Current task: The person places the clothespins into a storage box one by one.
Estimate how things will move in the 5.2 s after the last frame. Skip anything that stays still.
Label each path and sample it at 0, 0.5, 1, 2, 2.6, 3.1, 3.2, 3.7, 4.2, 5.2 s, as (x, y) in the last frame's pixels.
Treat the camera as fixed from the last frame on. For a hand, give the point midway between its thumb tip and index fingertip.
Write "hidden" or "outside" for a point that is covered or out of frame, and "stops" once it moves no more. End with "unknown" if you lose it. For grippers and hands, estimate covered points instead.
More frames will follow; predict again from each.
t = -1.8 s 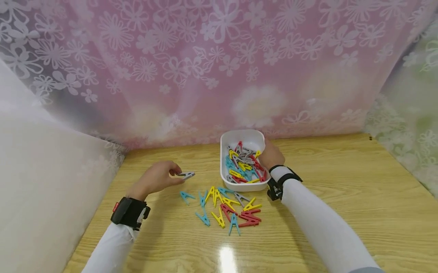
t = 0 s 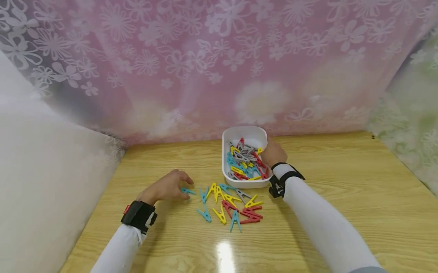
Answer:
blue clothespin: (188, 191) (188, 192) (189, 193) (217, 151) hidden hidden hidden hidden hidden hidden
left hand: (195, 191) (197, 197) (198, 196) (227, 155) (250, 150) (232, 153) (225, 158) (204, 190) stops

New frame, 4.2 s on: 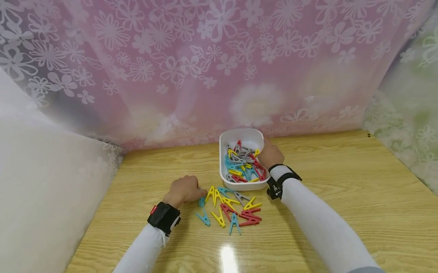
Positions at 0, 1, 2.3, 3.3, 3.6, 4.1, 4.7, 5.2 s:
blue clothespin: (202, 201) (199, 197) (224, 163) hidden hidden hidden hidden hidden
blue clothespin: (204, 219) (204, 219) (204, 219) (204, 219) (204, 219) (204, 218) (206, 214) (218, 164)
left hand: (203, 194) (202, 192) (232, 155) (213, 176) (204, 204) (205, 213) (202, 214) (216, 170)

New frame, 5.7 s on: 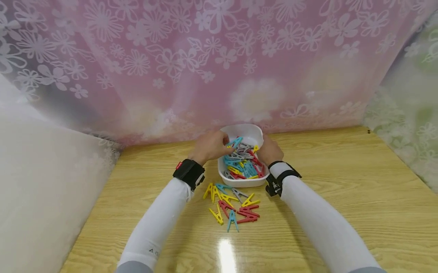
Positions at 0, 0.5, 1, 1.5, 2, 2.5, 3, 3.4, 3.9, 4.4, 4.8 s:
yellow clothespin: (209, 190) (209, 190) (209, 190) (208, 188) (206, 189) (206, 188) (206, 187) (200, 186) (217, 146) (237, 152) hidden
left hand: (234, 149) (222, 148) (212, 179) (210, 196) (205, 195) (205, 197) (205, 195) (197, 191) (216, 154) (233, 143) (212, 169)
right hand: (263, 144) (262, 143) (266, 148) (265, 151) stops

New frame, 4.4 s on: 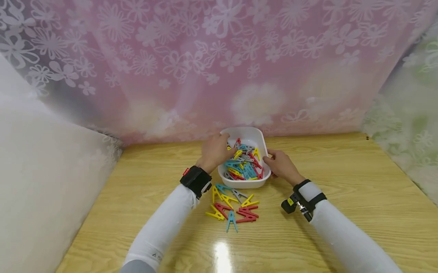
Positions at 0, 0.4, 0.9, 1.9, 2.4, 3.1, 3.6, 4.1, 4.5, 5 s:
yellow clothespin: (216, 193) (216, 193) (216, 193) (213, 191) (209, 191) (193, 179) (231, 149) (236, 156) hidden hidden
left hand: (234, 145) (213, 170) (217, 198) (214, 198) (208, 199) (195, 187) (227, 157) (232, 147) (217, 186) (212, 216)

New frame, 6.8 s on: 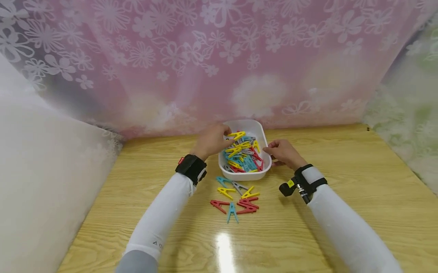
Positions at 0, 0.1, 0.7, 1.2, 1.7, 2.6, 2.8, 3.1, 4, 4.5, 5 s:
red clothespin: (219, 205) (219, 205) (219, 205) (219, 205) (220, 204) (234, 146) (240, 143) (231, 163) hidden hidden hidden
blue clothespin: (232, 211) (232, 211) (232, 211) (232, 211) (232, 211) (232, 211) (232, 211) (232, 211) (232, 211) (229, 210) (231, 178)
left hand: (236, 139) (237, 139) (223, 163) (226, 207) (228, 210) (241, 157) (246, 151) (245, 150) (236, 214) (230, 220) (230, 186)

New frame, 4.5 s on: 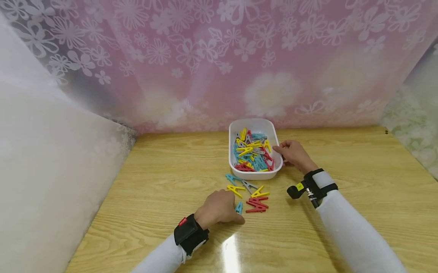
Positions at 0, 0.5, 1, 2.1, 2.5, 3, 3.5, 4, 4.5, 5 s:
blue clothespin: (239, 208) (241, 177) (255, 144) hidden hidden hidden hidden hidden hidden hidden
yellow clothespin: (234, 190) (234, 190) (234, 190) (234, 190) (239, 191) (240, 179) (241, 166) (260, 145) (258, 146) hidden
left hand: (240, 218) (240, 184) (253, 150) (244, 193) (246, 194) (246, 195) (248, 170) (267, 149) (265, 147) (236, 176)

